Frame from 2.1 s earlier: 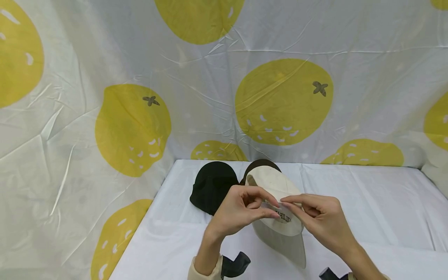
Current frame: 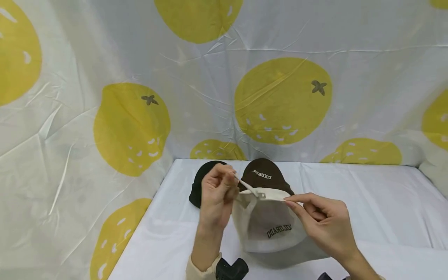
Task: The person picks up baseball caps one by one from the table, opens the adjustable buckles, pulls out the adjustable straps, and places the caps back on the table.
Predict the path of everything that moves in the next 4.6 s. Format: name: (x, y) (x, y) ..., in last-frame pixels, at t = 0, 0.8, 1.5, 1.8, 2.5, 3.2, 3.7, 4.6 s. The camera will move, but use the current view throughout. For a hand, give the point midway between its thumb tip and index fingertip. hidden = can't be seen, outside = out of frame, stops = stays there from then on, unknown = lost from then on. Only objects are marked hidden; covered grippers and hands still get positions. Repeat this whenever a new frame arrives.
cream white baseball cap: (276, 226) (279, 230) (266, 232) (256, 243) (258, 246) (259, 244) (270, 235) (295, 225)
left hand: (228, 175) (219, 174) (238, 186) (246, 196) (253, 214) (243, 202) (245, 184) (278, 196)
right hand: (284, 207) (280, 208) (274, 216) (268, 219) (266, 225) (270, 224) (282, 210) (299, 194)

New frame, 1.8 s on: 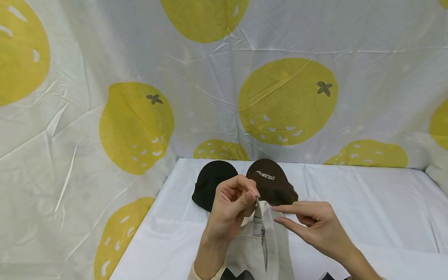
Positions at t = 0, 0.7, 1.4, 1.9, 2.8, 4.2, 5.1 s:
cream white baseball cap: (261, 243) (262, 246) (263, 245) (275, 235) (299, 226) (286, 217) (288, 218)
left hand: (251, 196) (259, 214) (248, 202) (250, 184) (283, 197) (279, 186) (281, 189)
right hand: (272, 219) (270, 226) (274, 224) (287, 210) (304, 195) (295, 198) (295, 194)

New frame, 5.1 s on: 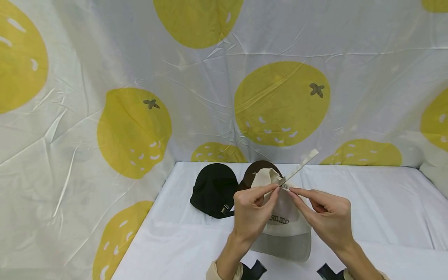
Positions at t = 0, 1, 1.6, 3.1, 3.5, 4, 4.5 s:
cream white baseball cap: (281, 217) (292, 222) (292, 224) (288, 218) (287, 219) (276, 231) (282, 228)
left hand: (275, 188) (279, 194) (265, 186) (246, 178) (246, 176) (264, 191) (267, 198)
right hand: (287, 193) (300, 190) (308, 182) (309, 182) (301, 205) (305, 220) (294, 200)

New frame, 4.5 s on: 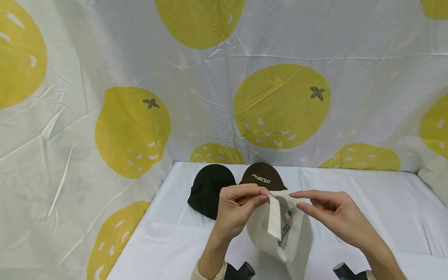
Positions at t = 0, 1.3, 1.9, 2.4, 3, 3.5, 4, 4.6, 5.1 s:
cream white baseball cap: (281, 232) (270, 246) (269, 247) (269, 242) (273, 216) (285, 214) stops
left hand: (266, 201) (234, 233) (238, 223) (241, 212) (251, 215) (266, 212) (267, 205) (267, 199) (266, 196)
right hand: (293, 203) (275, 215) (267, 220) (270, 218) (284, 201) (290, 197) (294, 192) (298, 190) (298, 191)

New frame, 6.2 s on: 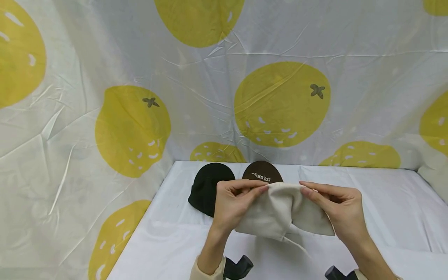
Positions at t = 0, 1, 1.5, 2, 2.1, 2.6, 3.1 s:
cream white baseball cap: (284, 210) (317, 190) (330, 164) (324, 188) (324, 194) (322, 205) (323, 205)
left hand: (262, 188) (299, 167) (316, 143) (312, 171) (313, 177) (314, 197) (312, 203)
right hand: (299, 189) (332, 165) (344, 141) (337, 170) (338, 176) (341, 200) (344, 204)

